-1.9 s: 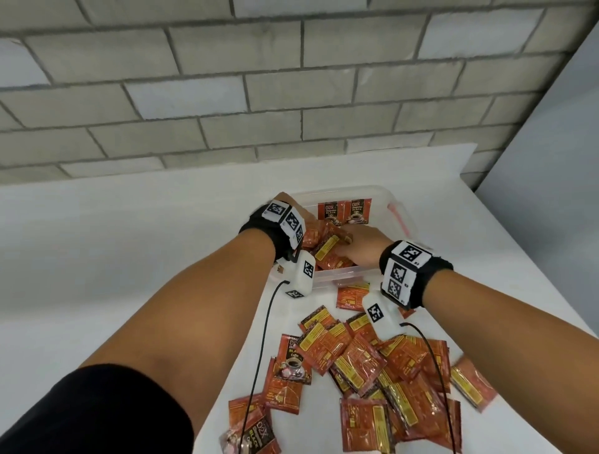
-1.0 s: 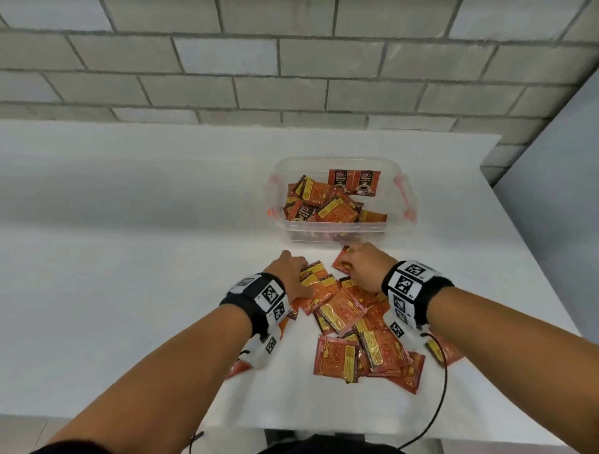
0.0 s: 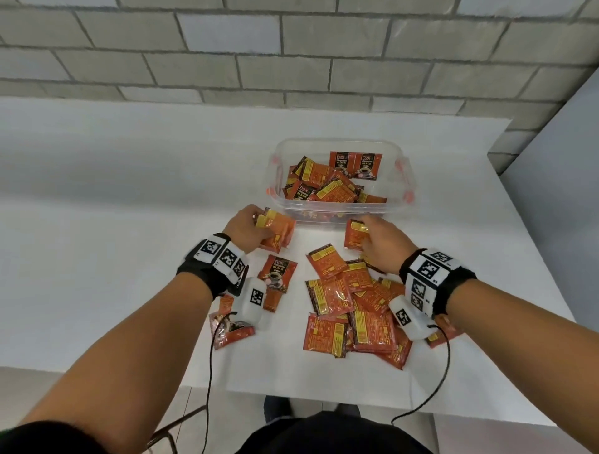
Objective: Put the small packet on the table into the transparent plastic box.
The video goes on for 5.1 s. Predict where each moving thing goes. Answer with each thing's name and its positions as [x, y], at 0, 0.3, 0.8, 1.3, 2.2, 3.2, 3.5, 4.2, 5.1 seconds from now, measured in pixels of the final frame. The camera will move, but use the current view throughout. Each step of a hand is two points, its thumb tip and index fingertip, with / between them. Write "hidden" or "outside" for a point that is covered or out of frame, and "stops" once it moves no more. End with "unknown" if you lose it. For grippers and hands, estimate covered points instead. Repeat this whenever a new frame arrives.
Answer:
small bunch of orange packets: [275, 229] [276, 263] [286, 261] [286, 272] [296, 252] [326, 257] [294, 220] [314, 179] hidden
small bunch of orange packets: [357, 234] [380, 251] [380, 251] [386, 258] [455, 292] [448, 273] [426, 205] [340, 177] hidden
left hand: [274, 234]/[267, 220] [285, 273]/[273, 253] [289, 272]/[274, 250] [291, 292]/[279, 247] [306, 262]/[300, 235] [328, 268]/[324, 243] [298, 217]/[292, 204] [314, 181]/[299, 149] [247, 303]/[235, 291]
right hand: [363, 237]/[351, 216] [333, 304]/[324, 271] [336, 287]/[336, 261] [382, 263]/[395, 243] [448, 301]/[444, 283] [442, 280]/[445, 269] [433, 208]/[425, 198] [333, 176]/[350, 178] [368, 281]/[372, 264]

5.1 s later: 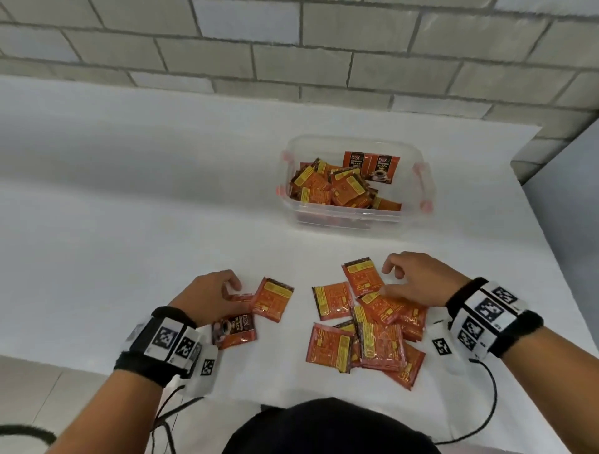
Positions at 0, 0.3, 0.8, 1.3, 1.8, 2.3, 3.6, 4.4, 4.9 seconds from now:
bunch of orange and black packets: [235, 328] [241, 314] [243, 303] [248, 295] [247, 286] [275, 275] [281, 250] [318, 173] [317, 173]
orange coffee packet: [272, 299] [272, 299] [272, 299] [272, 299] [272, 299] [293, 290] [293, 263] hidden hidden
small bunch of orange packets: [383, 305] [379, 292] [401, 277] [386, 321] [384, 318] [409, 303] [411, 294] [359, 162] [347, 181]
left hand: [250, 306]/[238, 292] [248, 293]/[240, 285] [248, 321]/[239, 283] [254, 311]/[242, 264] [250, 305]/[245, 267] [278, 298]/[275, 258] [293, 261]/[283, 236] [313, 155]/[310, 159] [328, 150]/[319, 134]
right hand: [378, 291]/[383, 273] [376, 299]/[377, 275] [398, 276]/[394, 273] [376, 342]/[371, 305] [375, 340]/[370, 311] [403, 317]/[403, 287] [405, 311]/[413, 292] [364, 158]/[369, 158] [353, 160]/[352, 165]

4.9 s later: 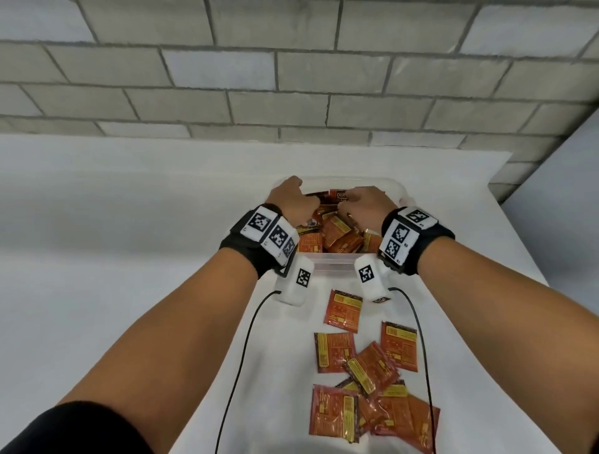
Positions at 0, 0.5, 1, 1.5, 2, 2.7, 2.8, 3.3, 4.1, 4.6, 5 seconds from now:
orange coffee packet: [334, 352] [334, 352] [329, 346] [323, 332] [347, 312] [346, 365] [346, 372] [335, 378] [328, 391] [329, 390] [325, 397]
orange coffee packet: [399, 345] [399, 345] [401, 332] [370, 357] [384, 331] [380, 351] [382, 347] [401, 410] [355, 378] [350, 378] [357, 382]
orange coffee packet: [333, 413] [333, 413] [333, 413] [333, 413] [333, 413] [333, 413] [333, 413] [333, 413] [324, 424] stops
left hand: [314, 197]/[302, 179] [336, 332]/[322, 314] [334, 348]/[324, 328] [329, 329]/[323, 318] [344, 317]/[337, 285] [343, 390]/[353, 360] [343, 397]/[353, 365] [334, 400]/[339, 368] [328, 410]/[324, 377] [331, 403]/[327, 381] [321, 403]/[320, 385]
right hand: [340, 203]/[338, 208] [401, 338]/[392, 316] [402, 352]/[402, 317] [376, 387]/[354, 343] [382, 353]/[378, 314] [383, 376]/[383, 339] [387, 371]/[388, 334] [414, 439]/[380, 381] [356, 412]/[353, 372] [356, 412]/[349, 381] [359, 414]/[351, 380]

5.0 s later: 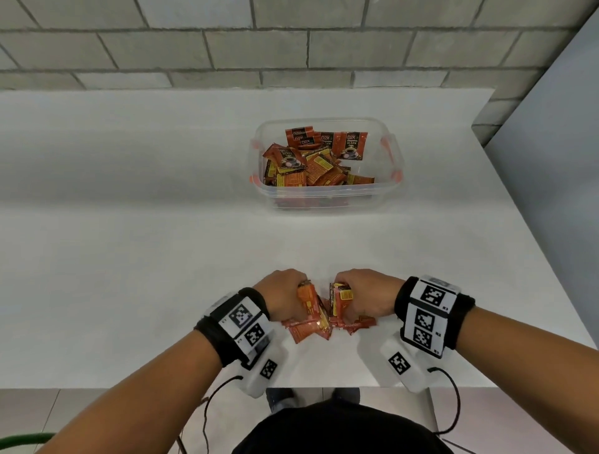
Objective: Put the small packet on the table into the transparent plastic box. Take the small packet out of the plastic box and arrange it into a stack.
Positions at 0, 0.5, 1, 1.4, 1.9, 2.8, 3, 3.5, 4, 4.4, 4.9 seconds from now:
transparent plastic box: [326, 164] [326, 164] [326, 164] [326, 164] [326, 164] [332, 211] [336, 223] [340, 252] [342, 264] stops
orange coffee packet: [311, 311] [266, 266] [255, 172] [287, 157] hidden hidden hidden hidden hidden hidden hidden
orange coffee packet: [342, 305] [311, 311] [307, 298] [335, 149] [313, 161] hidden hidden hidden hidden hidden hidden
left hand: [307, 315]/[306, 301] [272, 270]/[269, 260] [259, 172]/[261, 166] [286, 169]/[285, 153] [286, 160]/[273, 133] [254, 204]/[241, 183] [257, 218]/[248, 195] [266, 237]/[251, 206] [263, 272]/[247, 234] [264, 280]/[250, 240] [260, 278]/[242, 241]
right hand: [341, 321]/[334, 297] [314, 337]/[304, 278] [313, 312]/[305, 280] [325, 156]/[342, 136] [311, 171]/[334, 148] [340, 179]/[344, 185] [348, 184]/[350, 191] [355, 223]/[346, 229] [389, 220]/[389, 222] [333, 227]/[330, 252] [320, 224]/[323, 247]

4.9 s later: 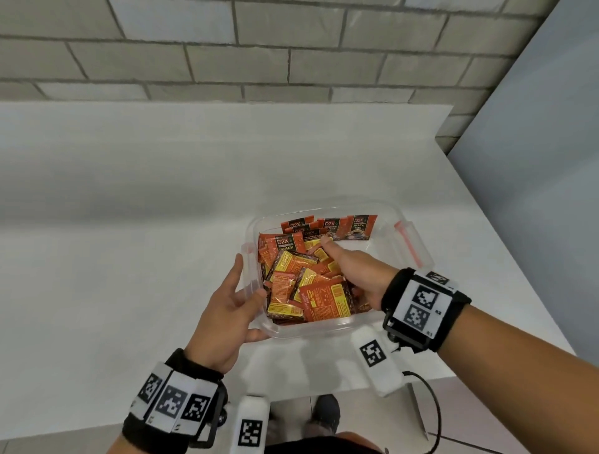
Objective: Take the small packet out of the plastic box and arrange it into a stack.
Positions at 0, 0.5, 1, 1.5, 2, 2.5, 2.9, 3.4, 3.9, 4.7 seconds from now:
right hand: [320, 232]/[320, 255] [333, 239]/[342, 263] [359, 203]/[370, 220] [335, 202]/[335, 229] [310, 197]/[324, 220] [307, 238]/[304, 269] [317, 227]/[315, 265] [314, 230]/[312, 266] [301, 224]/[305, 253] [314, 283]/[322, 263]

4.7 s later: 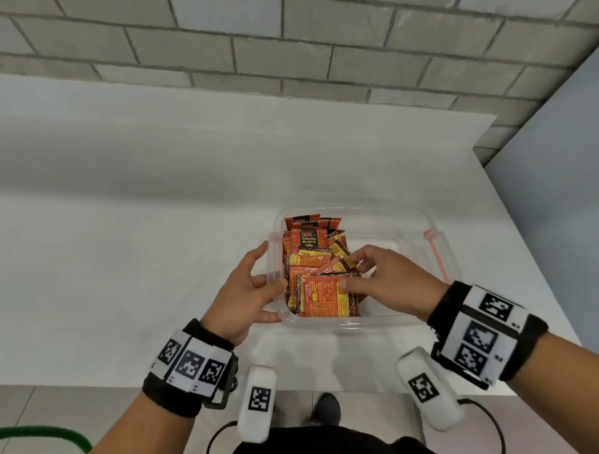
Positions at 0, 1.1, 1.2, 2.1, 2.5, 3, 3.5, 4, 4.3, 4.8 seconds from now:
stack of orange packets: [324, 296] [326, 289] [330, 280] [283, 202] [257, 203] [241, 201] [295, 179] [390, 175] [395, 170] [375, 170]
orange coffee packet: hidden hidden hidden hidden hidden [310, 290] [372, 224] [397, 216] [400, 214] [399, 208]
left hand: [285, 281]/[270, 243] [274, 261]/[269, 241] [267, 254]/[264, 237] [281, 208]/[290, 193] [276, 221]/[284, 205] [274, 225]/[284, 206] [322, 217]/[325, 194] [370, 193]/[372, 184] [372, 205]/[371, 182] [355, 191]/[360, 181]
right hand: [335, 279]/[343, 261] [321, 286]/[308, 273] [326, 282]/[316, 273] [328, 241]/[334, 234] [313, 272]/[314, 255] [312, 287]/[316, 273] [368, 233]/[357, 210] [385, 214]/[380, 201] [388, 210]/[382, 199] [390, 206]/[385, 199]

